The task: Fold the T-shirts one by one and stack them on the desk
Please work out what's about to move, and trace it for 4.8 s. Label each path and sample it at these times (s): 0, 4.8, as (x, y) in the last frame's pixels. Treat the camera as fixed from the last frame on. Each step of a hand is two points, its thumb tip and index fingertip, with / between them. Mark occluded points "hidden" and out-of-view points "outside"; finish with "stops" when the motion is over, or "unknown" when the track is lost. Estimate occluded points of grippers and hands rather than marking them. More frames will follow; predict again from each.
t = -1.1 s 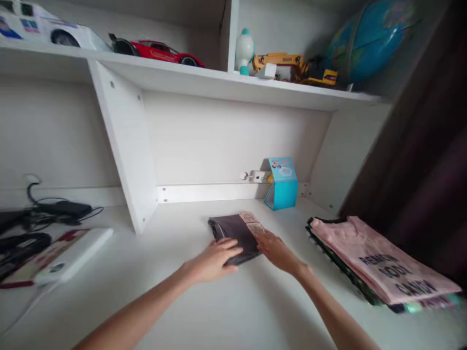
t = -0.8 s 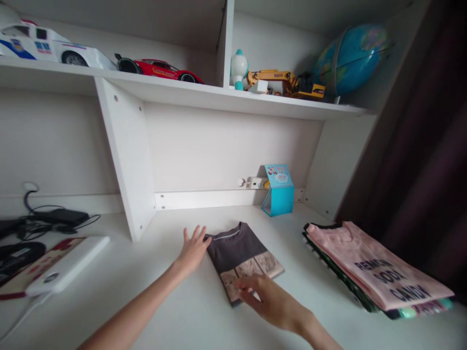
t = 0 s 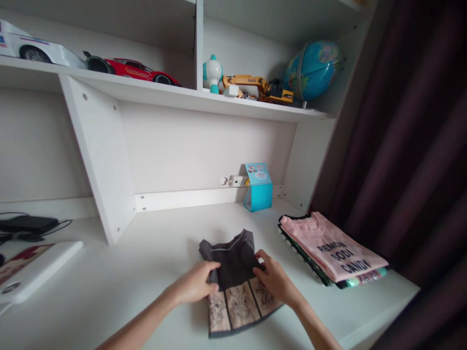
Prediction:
left hand: (216, 284)/(221, 263) (136, 279)/(146, 257)
right hand: (258, 267)/(255, 260) (125, 282)/(126, 279)

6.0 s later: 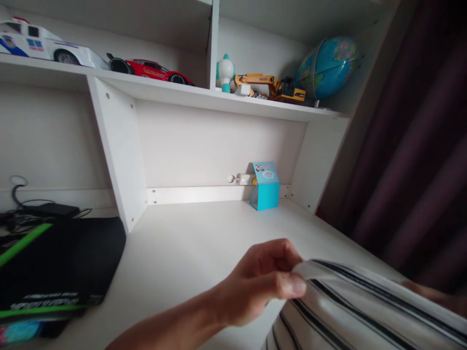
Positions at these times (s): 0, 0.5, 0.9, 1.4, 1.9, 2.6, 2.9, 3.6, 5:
white T-shirt with black stripes: (358, 313) (306, 286) (252, 189) (228, 253) (210, 263) (207, 266) (209, 264) (217, 263) (228, 256)
left hand: (310, 296)/(296, 283) (216, 271)/(209, 269) (188, 197)/(189, 182) (210, 250)/(213, 246) (192, 224)/(191, 218) (197, 229)/(195, 220) (197, 229)/(195, 221) unknown

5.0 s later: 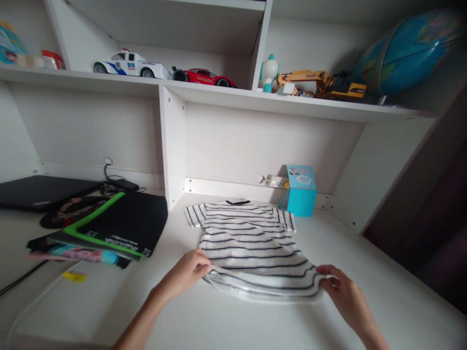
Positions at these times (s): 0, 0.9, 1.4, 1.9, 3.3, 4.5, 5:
white T-shirt with black stripes: (250, 248) (244, 243) (242, 262) (243, 256) (241, 244) (254, 248) (258, 250)
left hand: (211, 265)/(211, 275) (184, 257)/(198, 244) unknown
right hand: (323, 280)/(319, 273) (333, 275)/(330, 270) (332, 303)/(322, 302) (294, 228)/(299, 226) (188, 280)/(185, 261) unknown

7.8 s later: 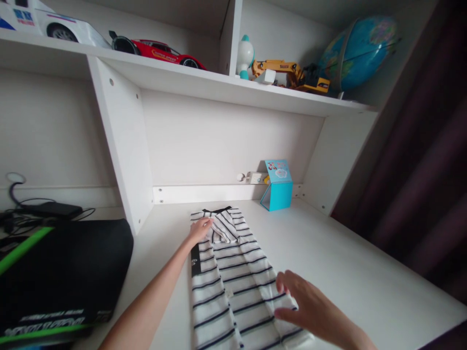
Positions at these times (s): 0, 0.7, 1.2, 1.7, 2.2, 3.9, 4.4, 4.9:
white T-shirt with black stripes: (235, 275) (234, 272) (227, 257) (227, 257) (227, 257) (254, 314) (239, 268) (237, 264)
left hand: (212, 220)/(213, 221) (215, 223)/(213, 216) (225, 231)/(219, 221) (226, 234)/(219, 221) (226, 233)/(218, 222) outside (216, 236)/(212, 236) (210, 237)/(208, 232)
right hand: (280, 305)/(278, 294) (282, 320)/(269, 313) (254, 233)/(247, 236) (226, 216)/(230, 209) (214, 214)/(214, 209) (331, 347)/(313, 340) (253, 231)/(255, 232) (253, 230)/(254, 226)

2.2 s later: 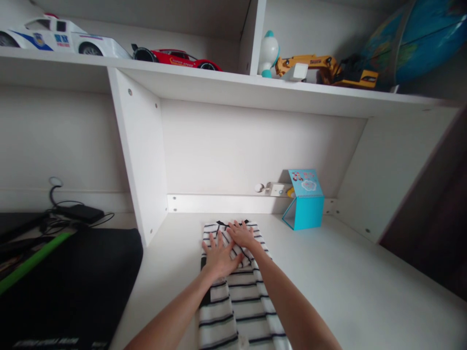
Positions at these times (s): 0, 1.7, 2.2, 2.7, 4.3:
white T-shirt with black stripes: (237, 287) outside (262, 317) (259, 303) outside
left hand: (243, 255)/(234, 239) outside (231, 260)/(226, 258) (224, 259)/(222, 251) (229, 266)/(231, 253)
right hand: (229, 230)/(229, 223) outside (276, 258)/(278, 259) (275, 254)/(277, 249) outside/(289, 330)

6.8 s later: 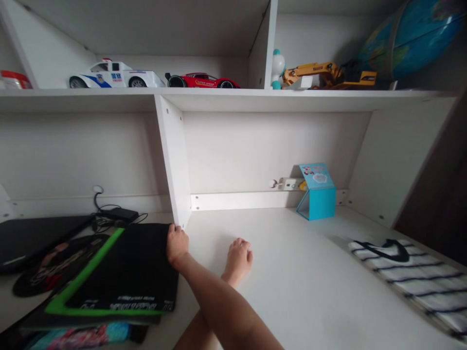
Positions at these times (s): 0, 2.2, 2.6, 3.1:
black T-shirt with white lettering: (131, 267) (400, 330) (310, 192) (295, 298)
left hand: (249, 253)/(252, 249) (310, 301)/(293, 289) (266, 205)/(269, 202) (272, 266)/(275, 259)
right hand: (174, 238)/(171, 231) (436, 234)/(434, 236) (424, 214)/(413, 209) (350, 283)/(337, 281)

